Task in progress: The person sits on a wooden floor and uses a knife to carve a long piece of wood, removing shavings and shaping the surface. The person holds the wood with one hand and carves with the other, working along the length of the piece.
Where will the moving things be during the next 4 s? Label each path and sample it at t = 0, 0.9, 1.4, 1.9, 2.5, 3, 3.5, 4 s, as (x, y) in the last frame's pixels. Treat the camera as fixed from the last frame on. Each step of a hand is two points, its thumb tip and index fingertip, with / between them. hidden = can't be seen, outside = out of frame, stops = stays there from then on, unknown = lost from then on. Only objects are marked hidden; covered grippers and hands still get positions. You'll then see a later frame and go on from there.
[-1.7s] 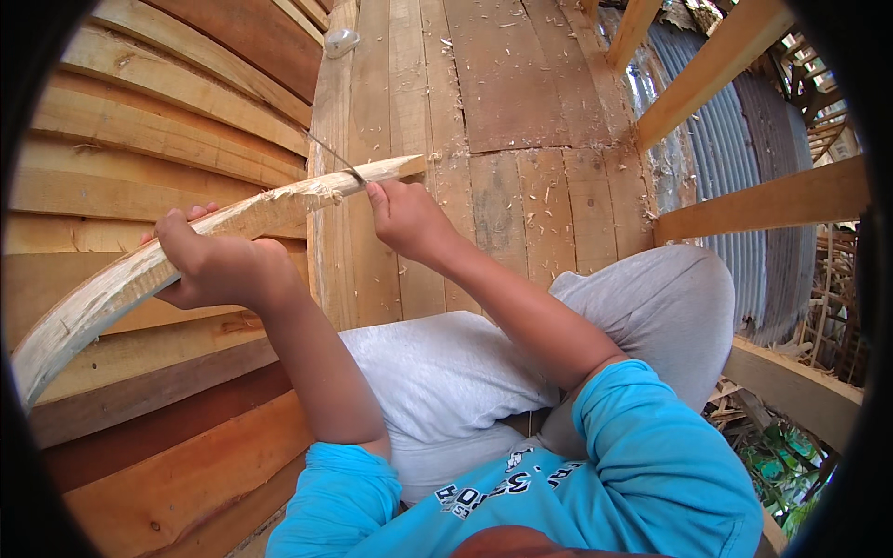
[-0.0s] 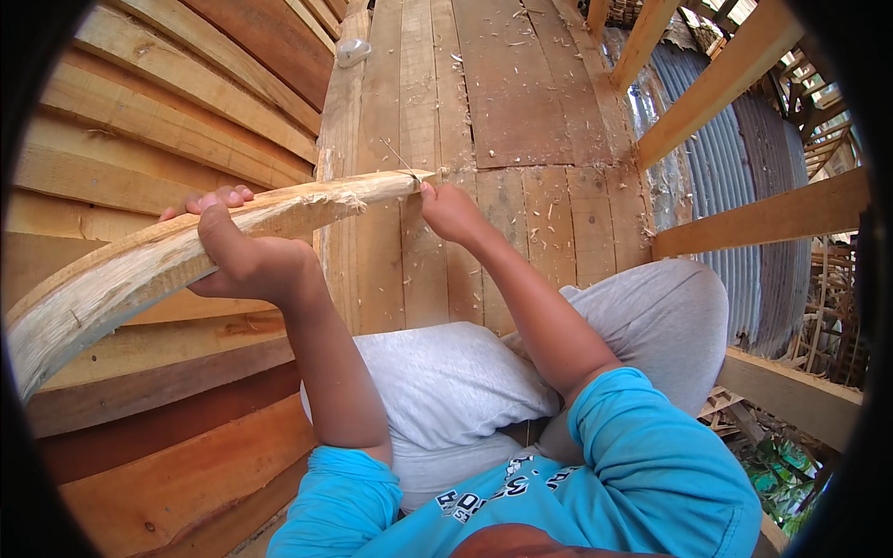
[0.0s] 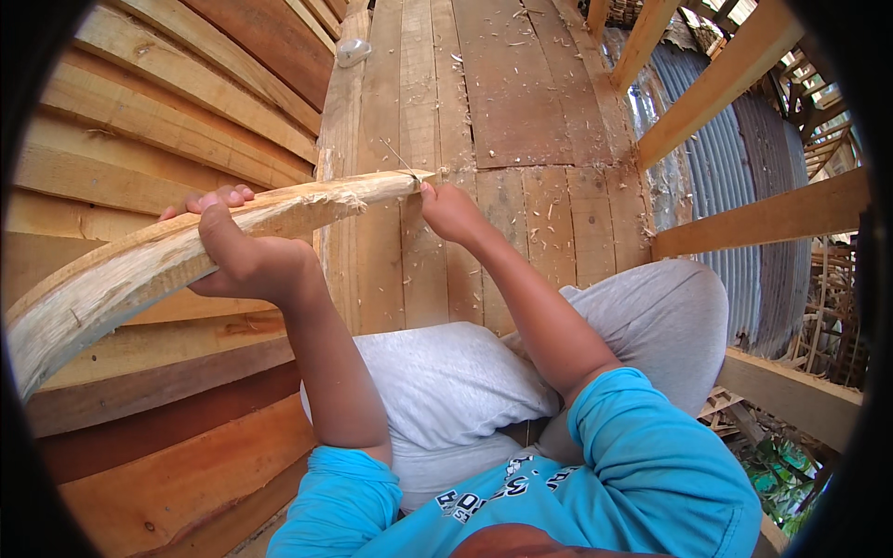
long wooden stick: (223, 232) (216, 230) (224, 222) (204, 236) (193, 237) (200, 228) (191, 233) (194, 234)
carving knife: (417, 183) (373, 187) (363, 192) (343, 201) (350, 186) (379, 183) (371, 192) (345, 198)
left hand: (213, 200)/(179, 202) (218, 198)/(178, 194) (201, 207)/(169, 196) (208, 207)/(171, 197) (218, 205)/(176, 194) (225, 192)/(181, 181) (216, 204)/(171, 191) (215, 211)/(175, 197)
right hand: (425, 185)/(433, 208) (389, 192)/(408, 222) (375, 206)/(399, 237) (366, 205)/(389, 233) (364, 194)/(388, 229) (394, 194)/(407, 223) (394, 197)/(413, 220) (366, 209)/(389, 235)

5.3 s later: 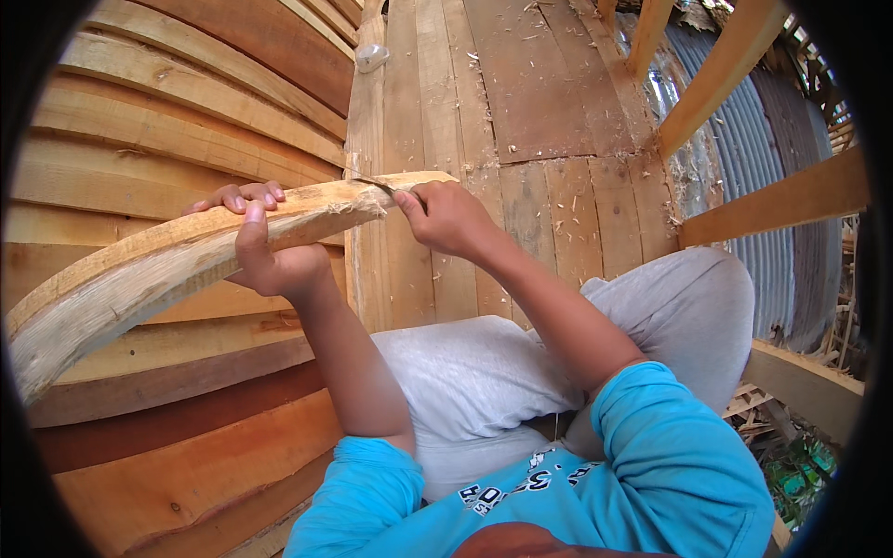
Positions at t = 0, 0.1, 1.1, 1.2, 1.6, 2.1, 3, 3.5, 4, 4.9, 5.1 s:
carving knife: (386, 190) (390, 190) (374, 195) (433, 183) (416, 186) (419, 182) (401, 180) (411, 192) (434, 158) (392, 191) (428, 187)
right hand: (398, 202)/(419, 226) (400, 200)/(420, 224) (397, 204)/(419, 227) (440, 185)/(454, 210) (422, 190)/(439, 218) (413, 172)/(419, 199) (409, 182)/(422, 221) (410, 183)/(436, 212) (432, 143)/(456, 182) (404, 194)/(409, 206) (437, 182)/(445, 218)

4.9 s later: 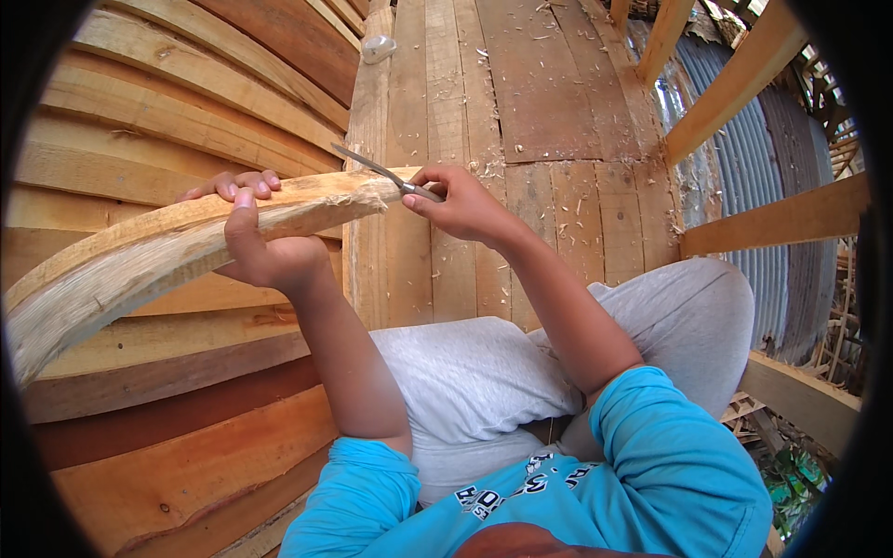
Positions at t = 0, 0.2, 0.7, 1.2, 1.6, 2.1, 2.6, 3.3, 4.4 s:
long wooden stick: (225, 227) (225, 225) (230, 227) (234, 220) (234, 222) (240, 224) (234, 234) (241, 220) (247, 219)
carving knife: (399, 183) (435, 181) (388, 196) (443, 177) (436, 181) (442, 180) (394, 192) (411, 182) (393, 187)
left hand: (248, 196)/(199, 183) (247, 192)/(200, 181) (256, 200)/(200, 185) (258, 193)/(200, 173) (259, 197)/(198, 175) (258, 195)/(206, 192) (242, 204)/(195, 199) (227, 201)/(194, 206) (228, 204)/(194, 206)
right hand: (411, 187)/(415, 199) (445, 176)/(450, 213) (422, 189)/(424, 217) (461, 180)/(457, 204) (455, 183)/(456, 204) (455, 178)/(452, 203) (412, 189)/(429, 230) (421, 192)/(428, 214) (406, 203)/(414, 220)

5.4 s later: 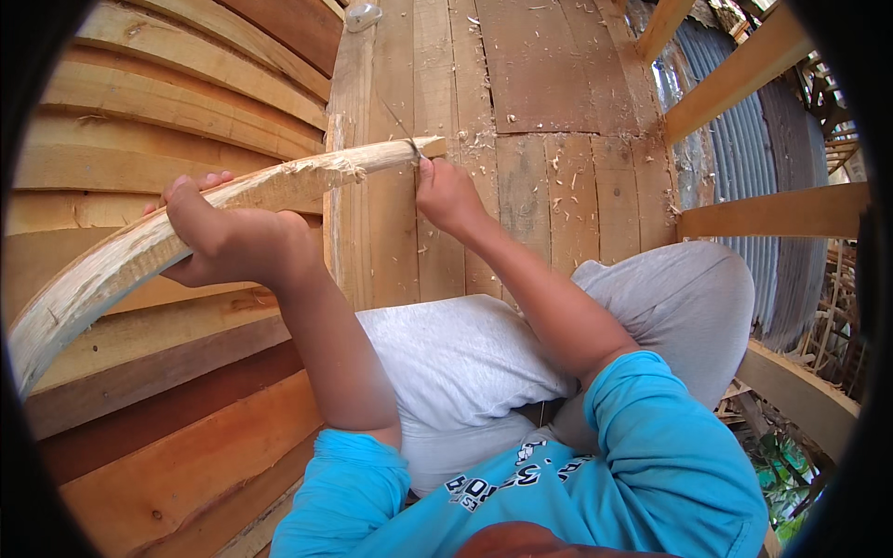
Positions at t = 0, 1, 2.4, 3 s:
long wooden stick: (223, 199) (223, 204) (199, 220) (202, 217)
carving knife: (416, 151) (416, 151) (377, 164) (396, 155)
right hand: (425, 168)/(427, 189) (423, 159)/(429, 181) (392, 170)/(402, 192) (406, 162)/(414, 188)

